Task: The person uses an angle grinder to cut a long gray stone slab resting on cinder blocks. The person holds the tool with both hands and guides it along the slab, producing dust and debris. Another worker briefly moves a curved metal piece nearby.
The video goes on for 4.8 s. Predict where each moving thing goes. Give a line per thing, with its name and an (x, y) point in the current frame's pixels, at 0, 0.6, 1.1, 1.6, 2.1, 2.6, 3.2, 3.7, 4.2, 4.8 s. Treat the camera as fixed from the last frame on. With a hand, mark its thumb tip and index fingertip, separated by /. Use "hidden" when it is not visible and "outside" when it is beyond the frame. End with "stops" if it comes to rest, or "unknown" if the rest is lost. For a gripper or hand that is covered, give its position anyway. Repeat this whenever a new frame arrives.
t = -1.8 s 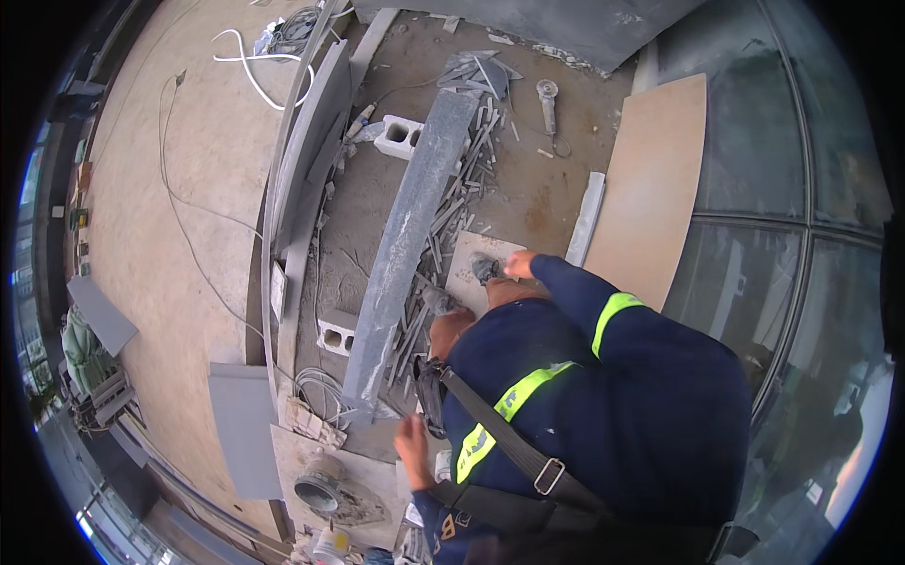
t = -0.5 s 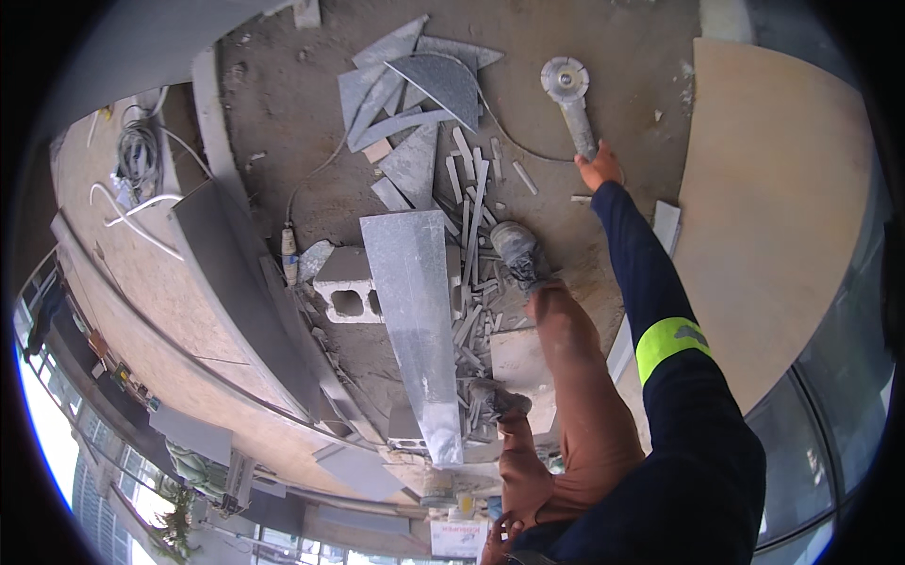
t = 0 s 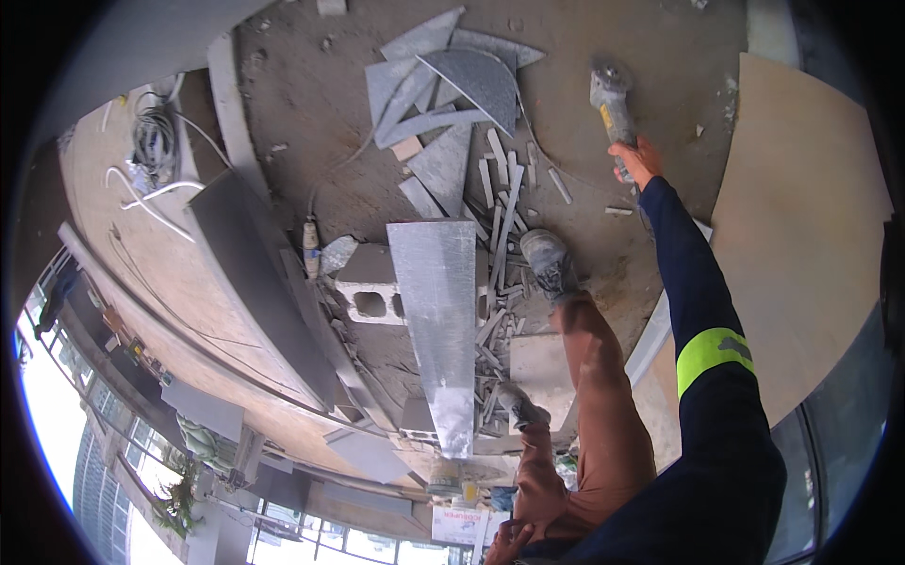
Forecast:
gray angle grinder: (614, 113) hidden hidden outside outside outside outside outside outside outside
grinder power cord: (525, 113) (554, 212) (476, 319) (444, 483) (465, 506) (446, 522) (464, 447) (486, 405) hidden hidden
left hand: (529, 518)/(518, 511) (494, 490)/(547, 430) (223, 505)/(230, 497) outside outside outside (404, 528)/(402, 521) (417, 522)/(428, 520) outside/(457, 550) (499, 557)/(486, 534)
right hand: (610, 147)/(624, 146) (652, 535)/(611, 517) outside outside outside outside outside/(458, 556) outside/(463, 563) outside/(462, 558) outside

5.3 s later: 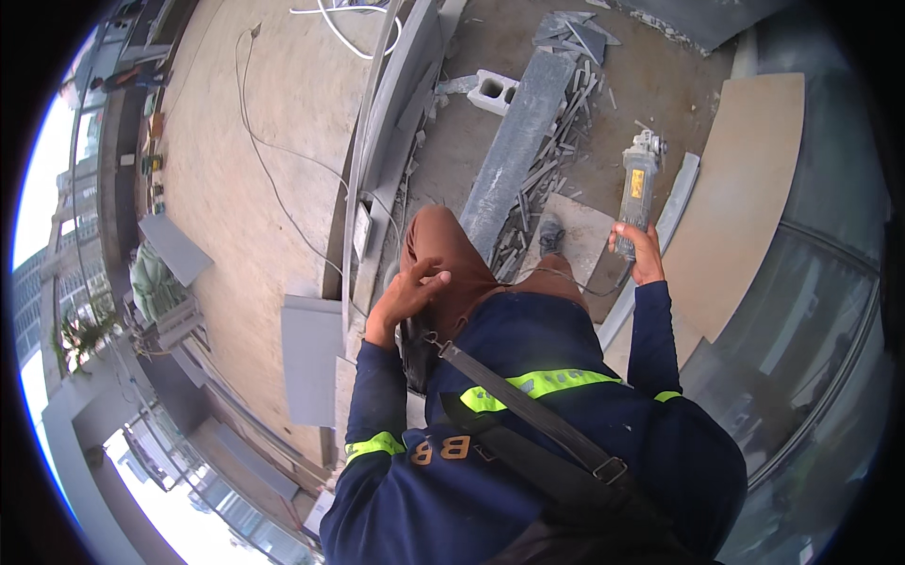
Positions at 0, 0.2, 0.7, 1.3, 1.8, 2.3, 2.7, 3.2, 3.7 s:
gray angle grinder: (638, 186) (599, 185) (445, 138) (419, 136) (428, 148) (450, 119) (467, 117) (532, 147) (560, 149)
grinder power cord: (597, 292) (560, 276) hidden hidden hidden hidden hidden hidden hidden
left hand: (449, 275)/(438, 260) (438, 250)/(431, 237) (413, 147)/(430, 158) (403, 104)/(440, 138) (423, 111)/(447, 151) (440, 116)/(457, 132) (465, 125)/(470, 127) (538, 161)/(536, 157) (523, 351)/(524, 347)
right hand: (619, 225)/(622, 216) (583, 222)/(588, 211) (425, 177)/(440, 165) (394, 175)/(407, 167) (390, 183)/(418, 178) (410, 158)/(429, 147) (445, 161)/(462, 148) (510, 191)/(518, 172) (544, 173)/(546, 173)

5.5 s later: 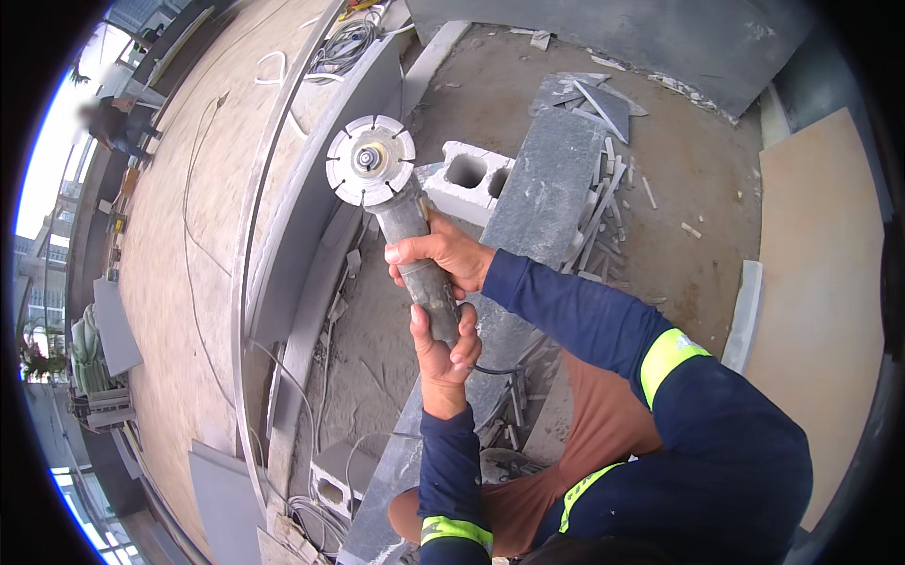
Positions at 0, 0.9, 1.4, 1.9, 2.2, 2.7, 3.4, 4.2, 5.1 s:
gray angle grinder: (403, 223) (398, 230) (401, 226) (375, 243) (384, 239) (393, 236) (398, 232) (393, 229) (529, 119)
grinder power cord: (495, 371) (495, 375) (493, 367) (487, 378) (488, 386) (488, 384) (495, 389) (494, 382) (518, 294)
left hand: (404, 308)/(459, 294) (462, 315)/(463, 299) (459, 295)/(440, 290) (443, 314)/(440, 291) (442, 321)/(451, 301) (453, 309)/(457, 310) (452, 322)/(459, 295) (453, 307)/(452, 302) (522, 182)/(503, 160)
right hand: (396, 255)/(393, 240) (391, 268)/(387, 245) (380, 261)/(409, 221) (405, 213)/(377, 237) (404, 209)/(370, 244) (418, 204)/(384, 250) (424, 193)/(380, 224) (400, 298)/(394, 254) (499, 135)/(521, 130)

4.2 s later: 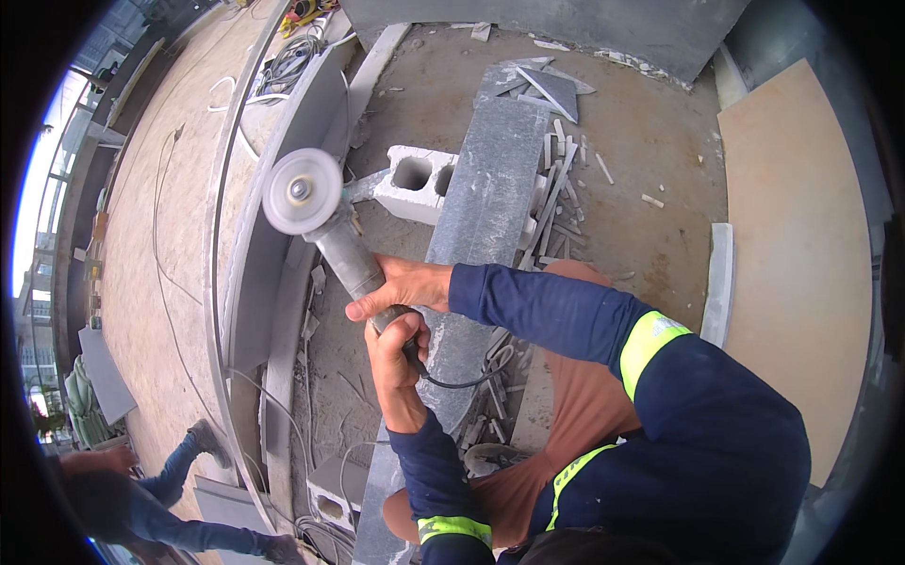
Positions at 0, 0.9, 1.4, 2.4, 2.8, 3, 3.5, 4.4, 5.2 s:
gray angle grinder: (339, 247) (467, 114) (462, 107) (369, 372) (373, 385) (381, 373) (376, 376) (380, 367) (383, 365)
grinder power cord: (461, 384) (477, 292) (486, 272) (494, 336) (493, 357) (506, 355) (499, 351) (488, 345) (494, 341)
left hand: (408, 315)/(409, 309) (465, 179)/(446, 160) (451, 147)/(433, 154) (350, 360)/(358, 352) (357, 373)/(369, 364) (362, 365)/(379, 353) (374, 355)/(372, 354) (381, 356)/(384, 353) (383, 354)/(390, 352)
right hand: (353, 315)/(347, 271) (439, 136)/(462, 127) (438, 128)/(452, 123) (416, 379)/(374, 362) (422, 394)/(383, 375) (428, 388)/(391, 366) (418, 387)/(389, 370) (426, 375)/(389, 364) (426, 376)/(392, 365)

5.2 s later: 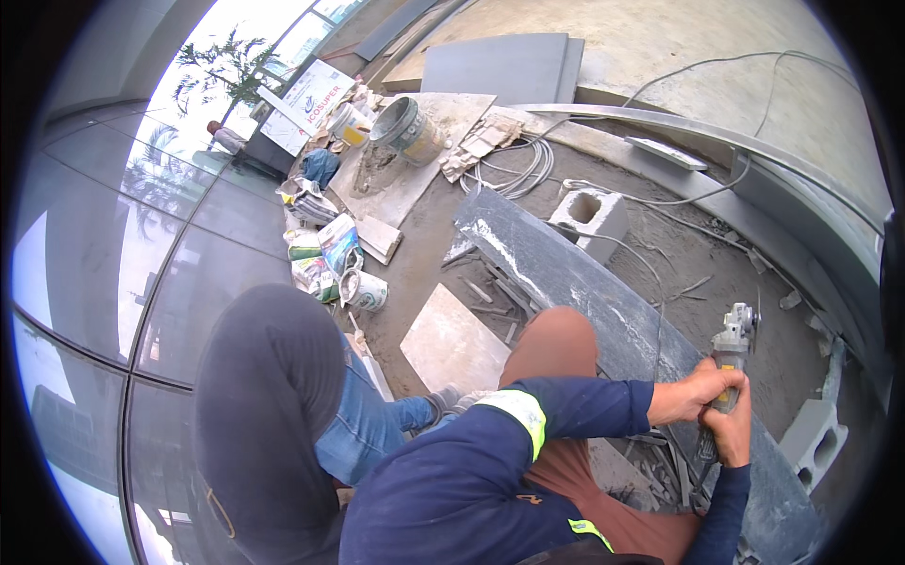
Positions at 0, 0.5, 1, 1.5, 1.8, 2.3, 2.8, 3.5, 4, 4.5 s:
gray angle grinder: (730, 367) (726, 367) (727, 364) (733, 375) (737, 370) (734, 391) (734, 397) (725, 397) (722, 385) (721, 384)
grinder power cord: (697, 483) (690, 496) (689, 499) (688, 502) (697, 496) hidden hidden hidden hidden hidden
left hand: (741, 378)/(732, 371) (739, 381)/(738, 379) (741, 381)/(739, 382) (743, 389)/(739, 375) (746, 384)/(740, 372) (742, 407)/(735, 393) (739, 413)/(733, 398) (738, 409)/(733, 401) (733, 399)/(730, 401) (733, 394)/(730, 398)
right hand: (707, 412)/(726, 376) (700, 414)/(725, 378) (700, 413)/(728, 381) (705, 419)/(728, 383) (710, 415)/(732, 378) (708, 438)/(729, 401) (706, 441)/(730, 404) (698, 441)/(723, 406) (694, 427)/(724, 401) (692, 422)/(722, 395)

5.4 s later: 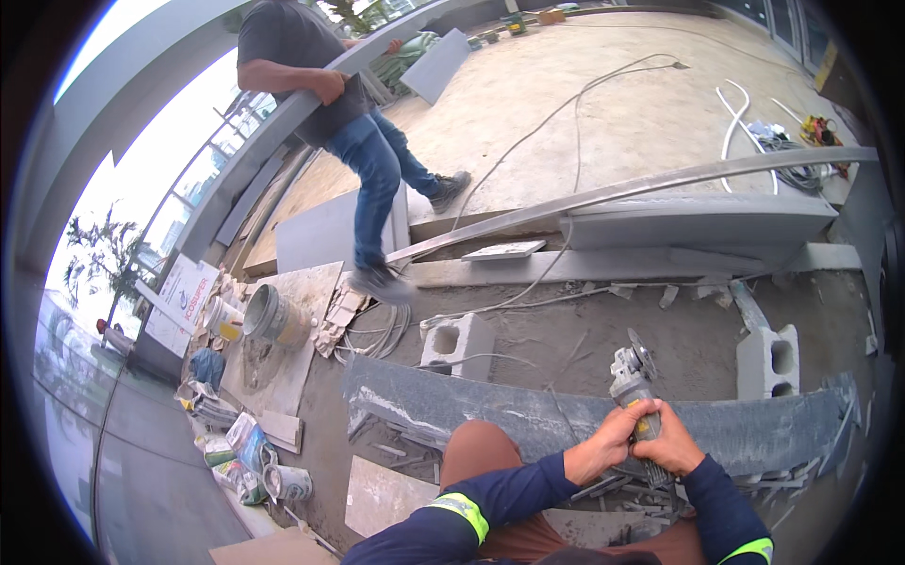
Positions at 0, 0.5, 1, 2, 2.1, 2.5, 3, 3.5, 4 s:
gray angle grinder: (638, 401) (633, 401) (631, 399) (631, 402) (631, 402) (631, 390) (644, 398) (651, 395) (752, 360)
grinder power cord: hidden hidden hidden hidden hidden hidden (703, 493) (705, 493) (684, 482)
left hand: (653, 401)/(656, 403) (651, 402)/(653, 404) (650, 403)/(652, 405) (648, 403)/(649, 405) (646, 403)/(647, 405) (645, 389)/(648, 390) (623, 354)/(657, 374) (641, 360)/(664, 366) (743, 327)/(749, 358)
right hand: (632, 448)/(645, 407) (629, 448)/(644, 407) (630, 448)/(645, 409) (628, 449)/(646, 412) (627, 449)/(644, 412) (624, 441)/(644, 407) (633, 447)/(655, 415) (637, 445)/(659, 420) (728, 392)/(747, 379)

